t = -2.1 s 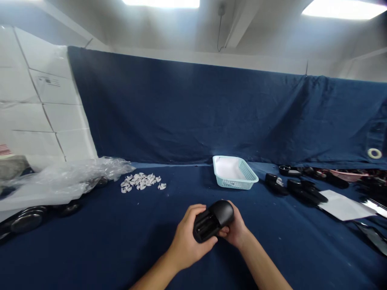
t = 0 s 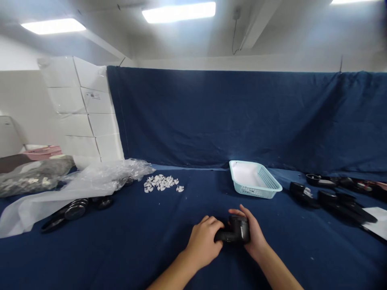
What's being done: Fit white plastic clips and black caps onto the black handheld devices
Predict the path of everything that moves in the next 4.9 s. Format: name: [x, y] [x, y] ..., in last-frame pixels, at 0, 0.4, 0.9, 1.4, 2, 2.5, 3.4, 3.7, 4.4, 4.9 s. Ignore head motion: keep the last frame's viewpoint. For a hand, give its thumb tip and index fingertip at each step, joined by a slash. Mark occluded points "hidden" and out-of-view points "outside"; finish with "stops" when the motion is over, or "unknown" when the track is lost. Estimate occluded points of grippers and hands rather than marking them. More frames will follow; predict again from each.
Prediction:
black handheld shaver with round metal mesh head: [235, 230] [237, 234] [234, 227] [231, 220] [229, 220] [230, 218] [230, 220] [232, 220] [232, 221] [221, 213]
left hand: [219, 242]/[226, 232] [239, 263]/[233, 235] [238, 252]/[229, 224] [232, 236]/[232, 215] [229, 235]/[232, 217] [231, 232]/[236, 217] [230, 234]/[238, 232] [232, 234]/[240, 236] [234, 237]/[236, 223] [225, 222]/[223, 213]
right hand: [239, 206]/[231, 211] [239, 204]/[232, 211] [242, 202]/[232, 205] [239, 204]/[225, 209] [238, 204]/[223, 209] [240, 204]/[224, 208] [238, 207]/[227, 214] unknown

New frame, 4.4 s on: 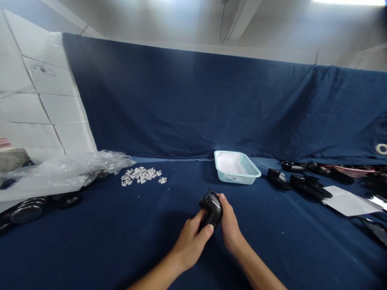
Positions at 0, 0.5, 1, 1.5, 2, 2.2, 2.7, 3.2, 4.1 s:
black handheld shaver with round metal mesh head: [211, 209] [201, 203] [203, 204] [204, 205] [203, 205] [203, 205] [204, 204] [202, 204] [201, 201]
left hand: [212, 225]/[215, 211] [205, 211]/[203, 203] [208, 214]/[206, 200] [210, 216]/[209, 204] [210, 215]/[208, 204] [210, 215]/[208, 203] [209, 212]/[208, 200] [208, 212]/[206, 202] [204, 216]/[204, 199]
right hand: [221, 195]/[210, 198] [210, 202]/[203, 197] [213, 206]/[205, 198] [214, 207]/[205, 200] [213, 207]/[204, 199] [213, 207]/[204, 199] [211, 206]/[203, 198] [210, 204]/[203, 199] [210, 202]/[204, 194]

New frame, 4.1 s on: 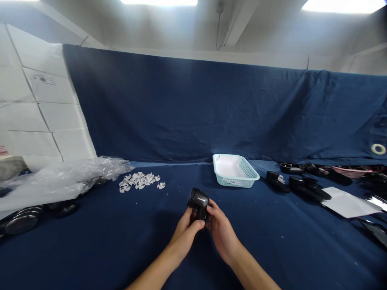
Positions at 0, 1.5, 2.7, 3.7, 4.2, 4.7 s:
black handheld shaver with round metal mesh head: [199, 206] [198, 205] [202, 210] [201, 212] [203, 213] [200, 217]
left hand: [203, 221]/[203, 203] [198, 220]/[205, 211] [211, 221]/[210, 210] [208, 218]/[210, 213] [203, 212]/[212, 219] [196, 205]/[211, 216]
right hand: [209, 207]/[203, 199] [204, 210]/[203, 200] [209, 205]/[201, 207] [205, 207]/[202, 200] [214, 201]/[206, 209] [214, 203]/[207, 208]

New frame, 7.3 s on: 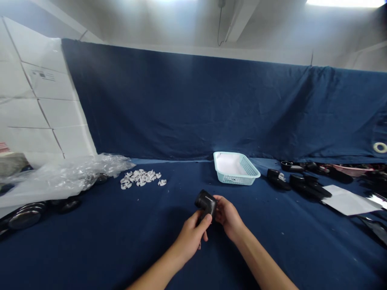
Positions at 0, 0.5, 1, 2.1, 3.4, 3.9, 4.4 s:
black handheld shaver with round metal mesh head: [207, 207] [210, 210] [208, 208] [199, 204] [208, 208] [208, 210] [210, 213]
left hand: [210, 214]/[212, 216] [216, 221]/[216, 217] [214, 221]/[213, 209] [206, 215]/[201, 200] [208, 221]/[205, 206] [210, 222]/[206, 208] [213, 227]/[208, 209]
right hand: [215, 201]/[212, 200] [215, 198]/[211, 201] [219, 196]/[216, 197] [219, 198]/[220, 192] [220, 198]/[218, 197] [220, 201]/[220, 206] unknown

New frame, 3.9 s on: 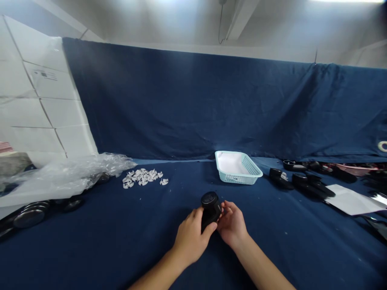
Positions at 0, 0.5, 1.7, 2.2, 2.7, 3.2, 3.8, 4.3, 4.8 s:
black handheld shaver with round metal mesh head: [210, 209] [213, 213] [218, 216] [214, 214] [216, 215] [217, 216] [208, 208] stops
left hand: [212, 222]/[209, 207] [216, 226]/[211, 209] [220, 233]/[213, 209] [218, 228]/[211, 207] [217, 230]/[212, 210] [218, 231]/[212, 209] [212, 220]/[202, 199] [209, 215]/[199, 197] [210, 217]/[205, 204]

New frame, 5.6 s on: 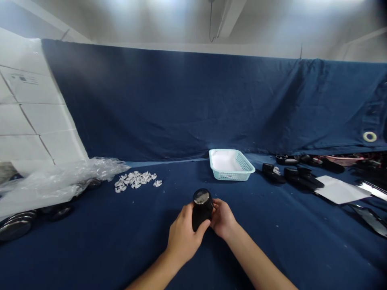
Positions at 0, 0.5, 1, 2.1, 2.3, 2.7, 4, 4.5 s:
left hand: [203, 218]/[197, 204] [206, 221]/[201, 207] [209, 227]/[204, 210] [209, 226]/[204, 209] [209, 226]/[203, 207] [205, 222]/[201, 205] [209, 227]/[204, 211] [210, 228]/[205, 211]

